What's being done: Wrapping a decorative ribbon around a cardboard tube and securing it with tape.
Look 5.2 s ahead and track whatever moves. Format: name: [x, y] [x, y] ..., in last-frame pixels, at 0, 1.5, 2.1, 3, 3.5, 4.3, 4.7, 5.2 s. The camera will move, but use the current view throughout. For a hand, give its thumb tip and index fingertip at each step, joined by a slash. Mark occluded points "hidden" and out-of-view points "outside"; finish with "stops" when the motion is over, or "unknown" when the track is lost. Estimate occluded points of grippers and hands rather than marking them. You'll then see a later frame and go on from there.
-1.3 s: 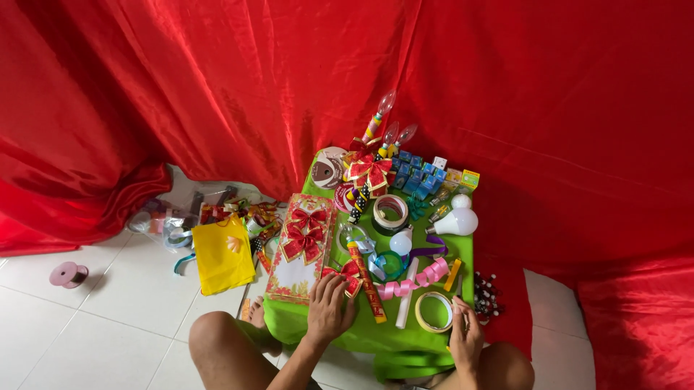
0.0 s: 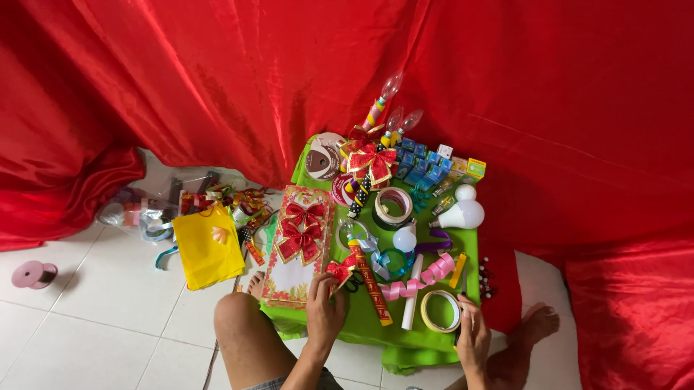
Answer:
red bow with gold trim: [342, 272] [350, 263] [350, 263] [346, 250] [344, 247] [362, 273] [368, 282] [388, 291]
red ribbon-wrapped tube with candle bulb: [370, 280] [370, 280] [370, 280] [369, 278] [369, 280] [384, 290] [390, 301] [419, 307]
left hand: [339, 291]/[338, 282] [364, 320]/[357, 301] [355, 299]/[358, 290] [379, 291]/[350, 268] [379, 290]/[349, 265] [393, 332]/[369, 289] [397, 340]/[376, 298] [397, 352]/[386, 317]
right hand: [465, 314]/[457, 306] [394, 315]/[376, 312] [491, 299]/[482, 290] [475, 298]/[466, 289] [476, 297]/[467, 290] [438, 310]/[401, 303] [419, 316]/[381, 304] [443, 323]/[410, 306]

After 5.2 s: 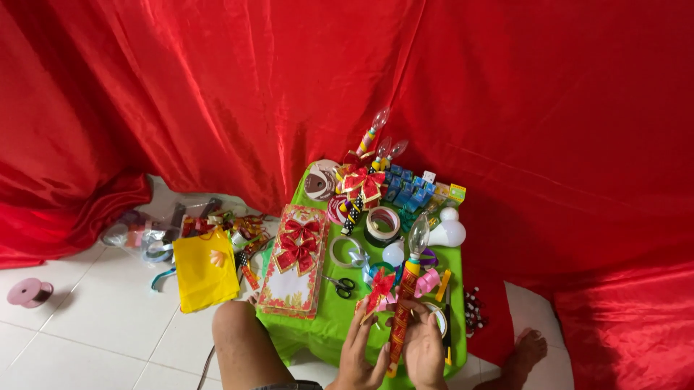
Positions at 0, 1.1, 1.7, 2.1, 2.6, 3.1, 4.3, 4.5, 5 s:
red bow with gold trim: [381, 289] [390, 289] [389, 295] [390, 293] [392, 293] [382, 297] [334, 277] [347, 284] [377, 301]
red ribbon-wrapped tube with candle bulb: [407, 290] [406, 291] [407, 290] [408, 289] [409, 286] [403, 293] [368, 294] [373, 279] [373, 279]
left hand: [388, 345]/[379, 312] [388, 339]/[385, 312] [385, 344]/[389, 316] [385, 342]/[387, 316] [385, 343]/[389, 316] [385, 347]/[379, 316] [306, 317]/[325, 286] [317, 318]/[336, 292] [342, 324]/[364, 308]
right hand: [430, 316]/[400, 302] [425, 326]/[399, 301] [393, 346]/[394, 329] [394, 348]/[393, 328] [396, 346]/[396, 326] [417, 327]/[395, 311] [356, 295]/[350, 291] [386, 298]/[371, 284] [415, 305]/[381, 300]

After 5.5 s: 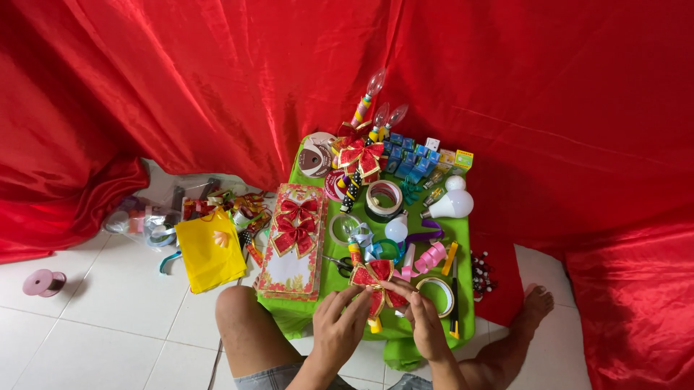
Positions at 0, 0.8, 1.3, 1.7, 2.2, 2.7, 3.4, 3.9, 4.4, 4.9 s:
left hand: [368, 300]/[369, 289] [376, 296]/[373, 291] [375, 298]/[375, 296] [375, 308]/[364, 291] [369, 308]/[374, 299] [366, 308]/[371, 300] [368, 309]/[377, 296] [386, 321]/[378, 296] [385, 319]/[379, 297] [382, 316]/[377, 294]
right hand: [417, 295]/[383, 286] [410, 300]/[380, 284] [405, 301]/[377, 283] [420, 296]/[386, 286] [410, 300]/[399, 285] [393, 313]/[385, 309] stops

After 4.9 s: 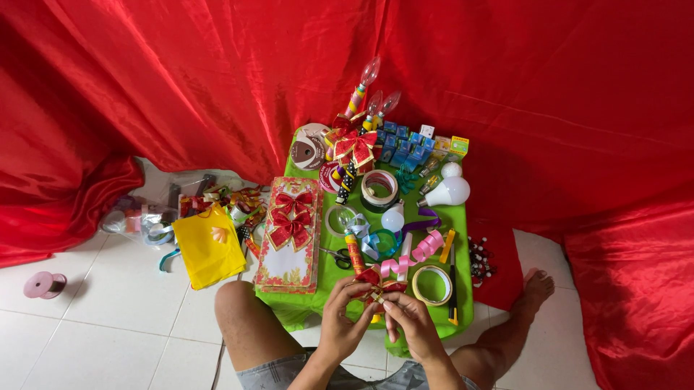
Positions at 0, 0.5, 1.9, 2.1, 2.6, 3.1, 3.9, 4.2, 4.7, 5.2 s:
red bow with gold trim: [378, 287] [380, 287] [375, 289] [373, 290] [366, 292] [352, 284] [317, 261] [323, 260] [334, 260] [335, 264]
red ribbon-wrapped tube with candle bulb: [359, 265] [359, 265] [359, 265] [359, 265] [359, 265] [359, 265] [356, 265] [360, 262] [370, 274] [363, 280]
left hand: [377, 308]/[371, 286] [378, 309]/[373, 290] [371, 320]/[367, 306] [374, 316]/[370, 302] [369, 313]/[367, 304] [356, 305]/[355, 298] [323, 278]/[321, 270] [330, 277]/[328, 269] [344, 278]/[339, 269] [353, 283]/[353, 274]
right hand: [387, 305]/[377, 303] [385, 304]/[379, 303] [381, 302]/[377, 305] [378, 305]/[374, 308] [373, 308]/[368, 310] [369, 305]/[360, 297] [360, 284]/[368, 265] [360, 288]/[369, 269] [362, 306]/[373, 284] [360, 307]/[370, 283]

